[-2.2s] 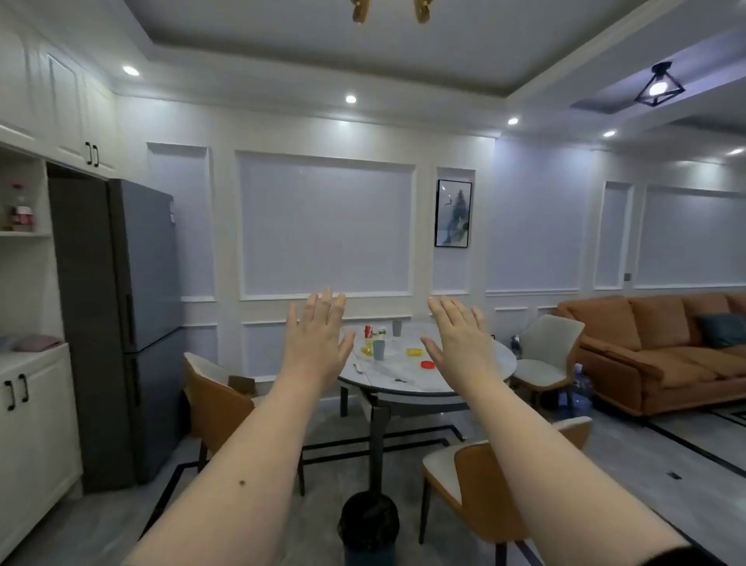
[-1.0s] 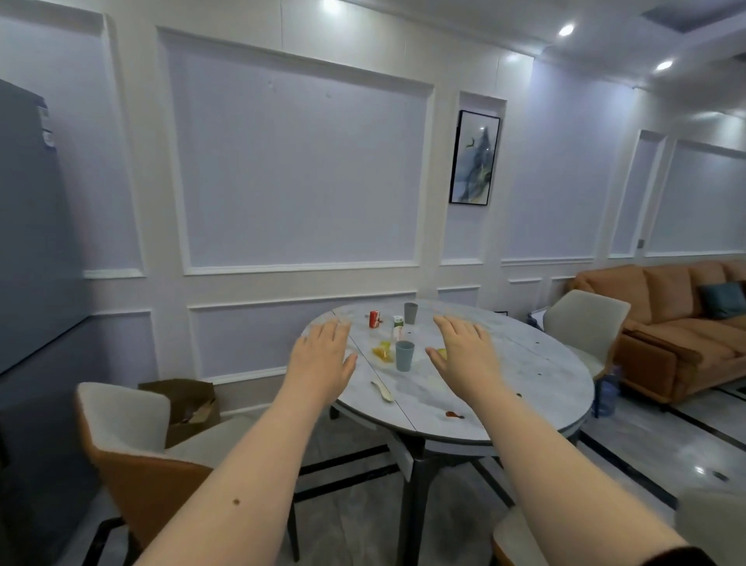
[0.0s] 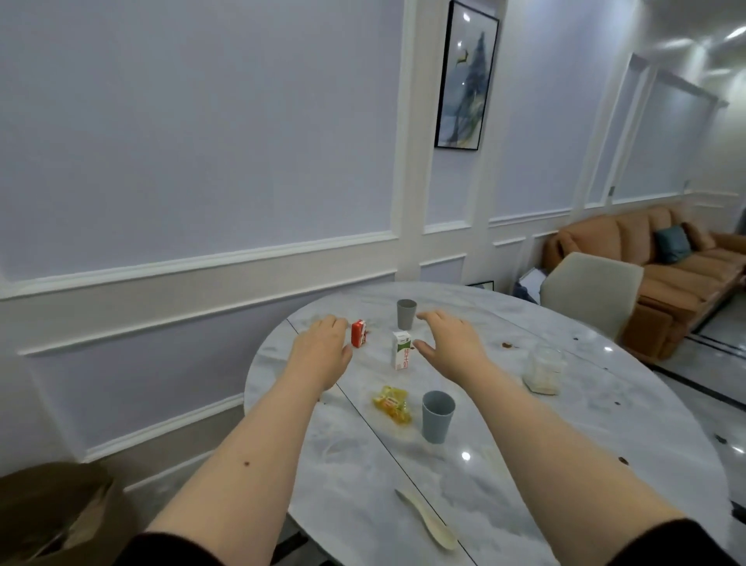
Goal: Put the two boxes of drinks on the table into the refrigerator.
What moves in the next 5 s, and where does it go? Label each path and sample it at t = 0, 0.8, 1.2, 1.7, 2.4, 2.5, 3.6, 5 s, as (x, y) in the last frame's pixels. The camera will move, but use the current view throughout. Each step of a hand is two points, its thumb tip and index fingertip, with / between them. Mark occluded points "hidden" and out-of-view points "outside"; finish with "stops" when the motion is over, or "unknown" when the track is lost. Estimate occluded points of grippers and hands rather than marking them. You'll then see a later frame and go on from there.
small red drink carton: (358, 334) (358, 334) (358, 334) (361, 333) (356, 326) (348, 327) outside hidden
white and green milk carton: (402, 350) (402, 350) (402, 350) (397, 349) (384, 332) (378, 332) outside hidden
left hand: (350, 338)/(346, 320) (372, 318)/(369, 307) (371, 328)/(368, 307) (365, 324)/(356, 325) (357, 316)/(351, 319) (349, 316)/(342, 319) unknown
right hand: (414, 337)/(417, 311) (403, 333)/(409, 318) (392, 340)/(402, 324) (394, 341)/(404, 332) (379, 327)/(388, 317) (373, 327)/(382, 314) outside unknown

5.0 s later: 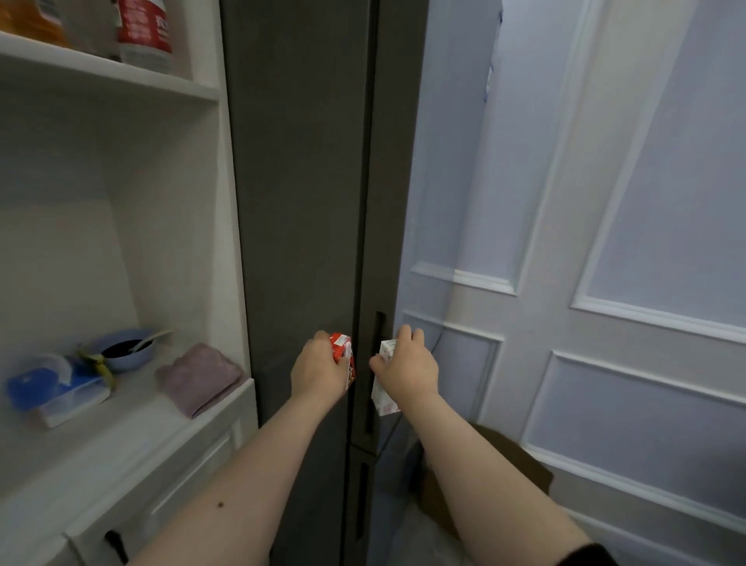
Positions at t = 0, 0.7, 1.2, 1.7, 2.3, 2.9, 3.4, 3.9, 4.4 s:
small red drink carton: (342, 356) (338, 338) (352, 342) (339, 334) (360, 340) (446, 331) (477, 263) (500, 245) (506, 249)
white and green milk carton: (386, 378) (374, 364) (381, 364) (375, 369) (422, 382) (535, 412) (539, 272) (530, 263) (525, 249)
grey upper refrigerator door: (425, 204) (425, 204) (425, 207) (424, 209) (447, 213) (517, 224) (553, 192) stops
left hand: (348, 350)/(333, 337) (346, 337)/(332, 321) (358, 339)/(341, 324) (344, 331)/(327, 316) (361, 331)/(347, 326) (440, 319)/(423, 312) (470, 250)/(452, 251) (499, 248)/(490, 243) (507, 252)/(498, 255)
right hand: (376, 353)/(396, 337) (386, 329)/(396, 337) (385, 328)/(399, 334) (393, 329)/(397, 335) (416, 332)/(426, 345) (483, 353)/(500, 355) (517, 238)/(532, 241) (520, 244)/(545, 242) (511, 242)/(534, 240)

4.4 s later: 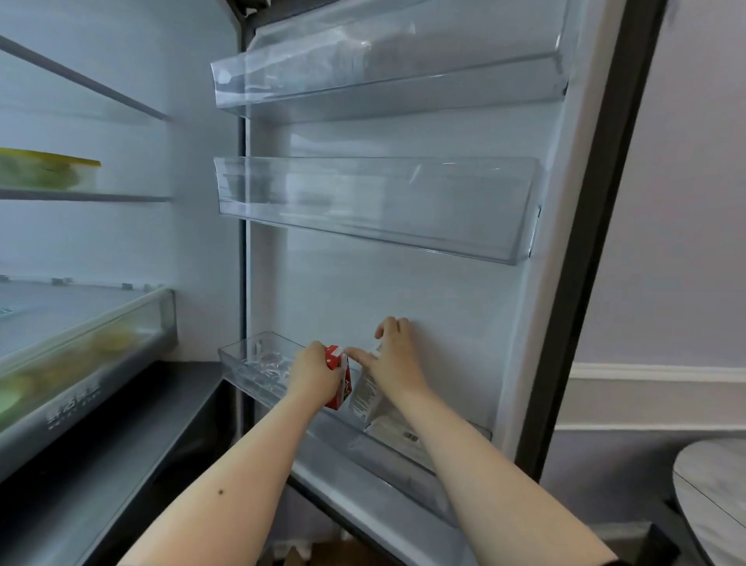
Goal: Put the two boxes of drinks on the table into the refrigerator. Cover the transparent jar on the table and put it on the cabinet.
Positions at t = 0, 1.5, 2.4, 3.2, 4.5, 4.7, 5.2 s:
small red drink carton: (337, 377) (319, 407) (319, 407) hidden hidden hidden hidden
white and green milk carton: (368, 391) (352, 402) (352, 402) (352, 402) hidden hidden hidden
grey upper refrigerator door: (402, 263) (402, 263) (405, 301) (395, 340) (14, 276) (8, 317) outside
left hand: (341, 357)/(329, 361) (378, 408)/(391, 391) (385, 448)/(381, 443) (360, 519)/(326, 405) outside outside outside/(451, 549)
right hand: (344, 347)/(375, 336) (439, 405)/(438, 407) (516, 458)/(497, 404) (456, 494)/(505, 393) (44, 543)/(18, 403) outside/(22, 419) outside

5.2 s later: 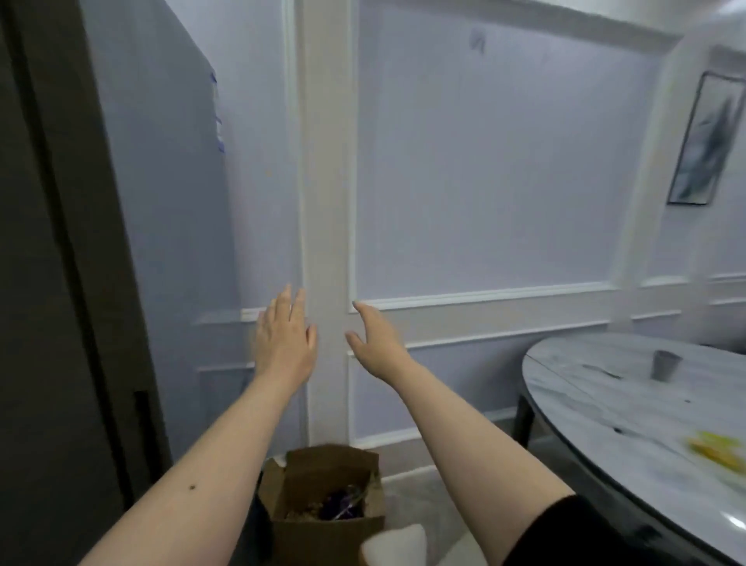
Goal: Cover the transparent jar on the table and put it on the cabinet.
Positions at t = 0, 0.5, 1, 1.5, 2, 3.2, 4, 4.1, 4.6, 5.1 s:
left hand: (309, 323)/(297, 290) (623, 435)/(602, 383) outside outside outside outside outside outside outside outside
right hand: (348, 330)/(357, 300) (671, 460)/(687, 420) outside outside outside outside outside outside outside outside

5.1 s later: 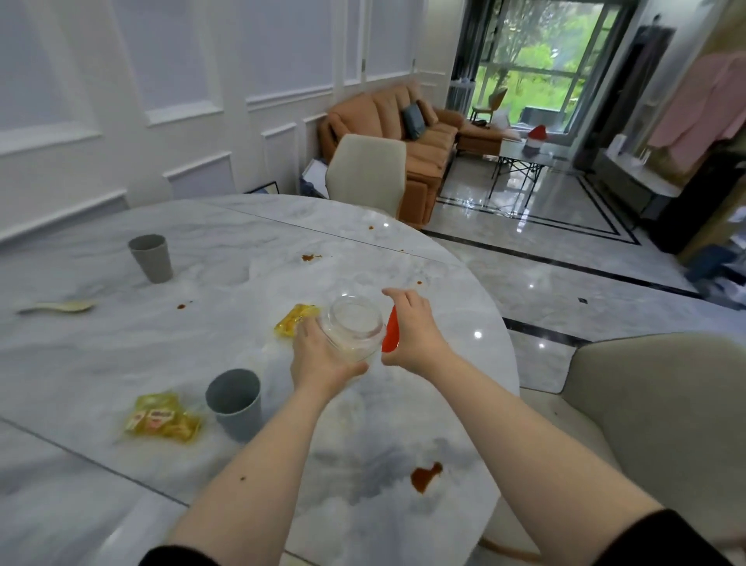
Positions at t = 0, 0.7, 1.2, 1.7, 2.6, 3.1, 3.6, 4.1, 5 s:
transparent jar of oats: (352, 333) (292, 554) outside outside outside outside outside outside outside
red jar lid: (392, 330) (291, 502) outside outside outside outside outside outside outside
left hand: (371, 364)/(324, 322) outside/(253, 523) outside outside outside outside outside outside outside
right hand: (382, 354)/(384, 291) outside/(257, 441) outside/(127, 495) outside outside outside outside outside outside

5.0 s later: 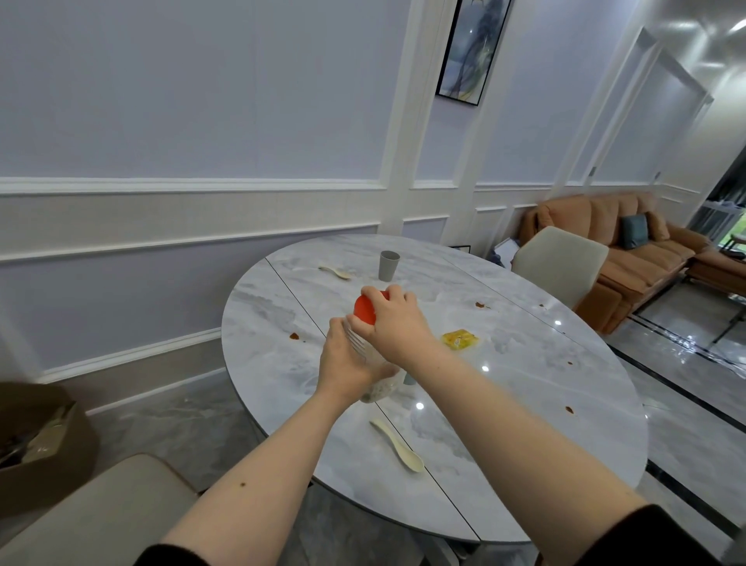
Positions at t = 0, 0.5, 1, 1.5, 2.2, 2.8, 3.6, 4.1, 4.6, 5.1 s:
transparent jar of oats: (377, 356) (372, 346) (354, 331) (206, 255) hidden hidden hidden hidden hidden hidden
red jar lid: (373, 308) (373, 300) (356, 287) (181, 181) hidden hidden hidden hidden hidden hidden
left hand: (405, 364)/(360, 326) (394, 358)/(356, 317) (377, 342)/(337, 301) (235, 258)/(165, 226) unknown
right hand: (349, 313)/(365, 287) (348, 313)/(352, 284) (336, 279)/(346, 256) (238, 221)/(226, 226) unknown

